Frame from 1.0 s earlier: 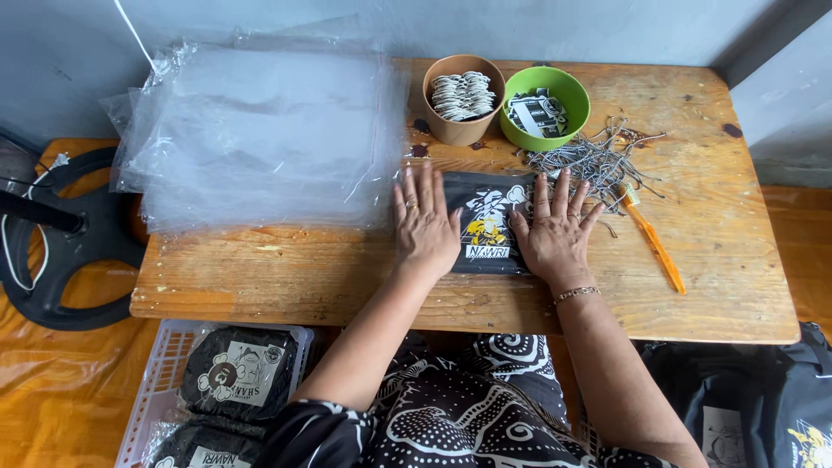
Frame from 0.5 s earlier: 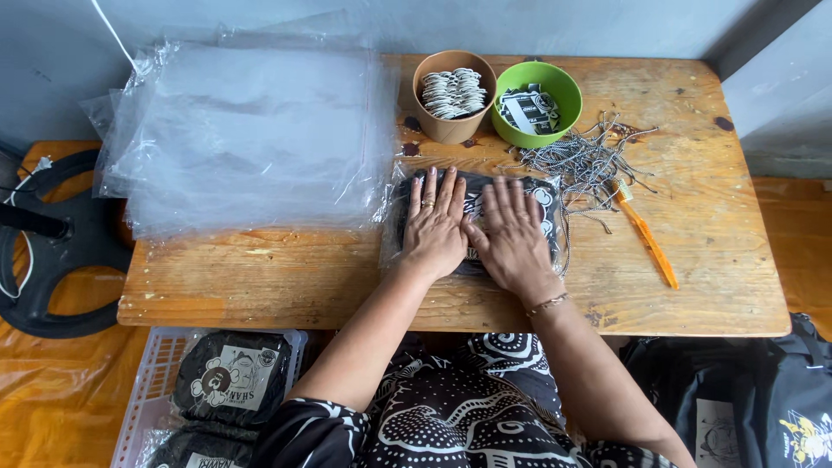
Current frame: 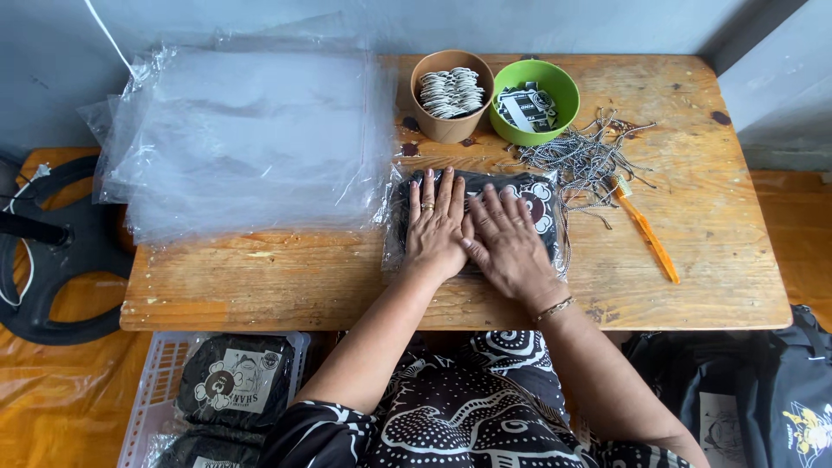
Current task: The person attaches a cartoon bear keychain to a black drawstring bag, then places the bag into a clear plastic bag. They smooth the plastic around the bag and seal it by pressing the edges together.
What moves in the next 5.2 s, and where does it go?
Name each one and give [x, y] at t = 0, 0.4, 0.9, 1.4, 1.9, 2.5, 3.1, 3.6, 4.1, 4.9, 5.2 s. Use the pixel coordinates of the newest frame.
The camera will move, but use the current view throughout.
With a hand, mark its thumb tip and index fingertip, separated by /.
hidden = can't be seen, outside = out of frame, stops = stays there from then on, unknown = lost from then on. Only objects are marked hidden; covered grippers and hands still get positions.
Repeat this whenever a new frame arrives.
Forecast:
black printed bag in clear plastic wrap: [477, 221] [477, 222] [479, 224] [474, 224] [477, 224] [474, 226] [474, 224] [474, 224] [473, 225] [477, 226] [486, 239]
left hand: [469, 220]/[460, 183] [472, 223]/[462, 183] [470, 219]/[462, 182] [477, 220]/[459, 177] [484, 238]/[471, 197] [480, 244]/[468, 200] [480, 241]/[469, 201] [446, 228]/[417, 207] [451, 241]/[416, 210] [452, 244]/[420, 214] [456, 248]/[421, 212]
right hand: [455, 240]/[472, 198] [441, 232]/[460, 191] [468, 242]/[492, 200] [489, 251]/[507, 205] [490, 252]/[508, 207] [487, 254]/[508, 206] [492, 238]/[512, 199] [541, 237]/[560, 225] [553, 226]/[561, 219] [542, 222]/[557, 223] [548, 251]/[579, 238]

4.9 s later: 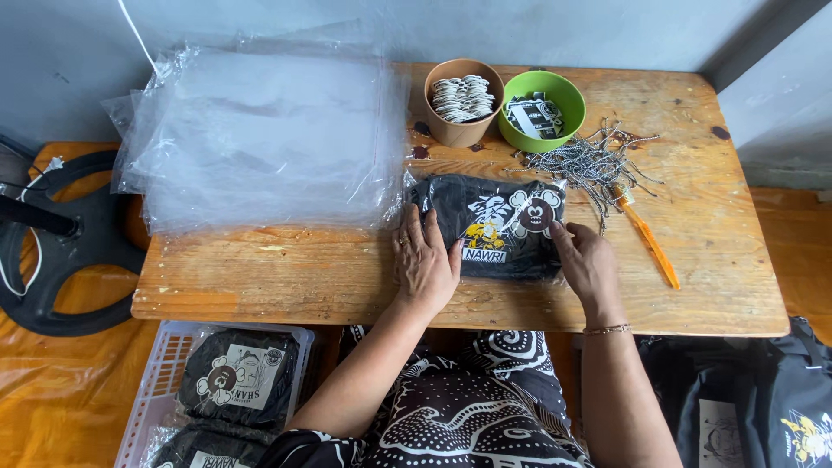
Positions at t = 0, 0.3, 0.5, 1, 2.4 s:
left hand: [461, 243]/[431, 212] [465, 246]/[432, 209] [474, 213]/[454, 195] [472, 209]/[421, 171] [487, 212]/[478, 187]
right hand: [548, 225]/[563, 227] [554, 254]/[584, 242] [531, 236]/[557, 207] [507, 245]/[540, 207] [541, 230]/[567, 201]

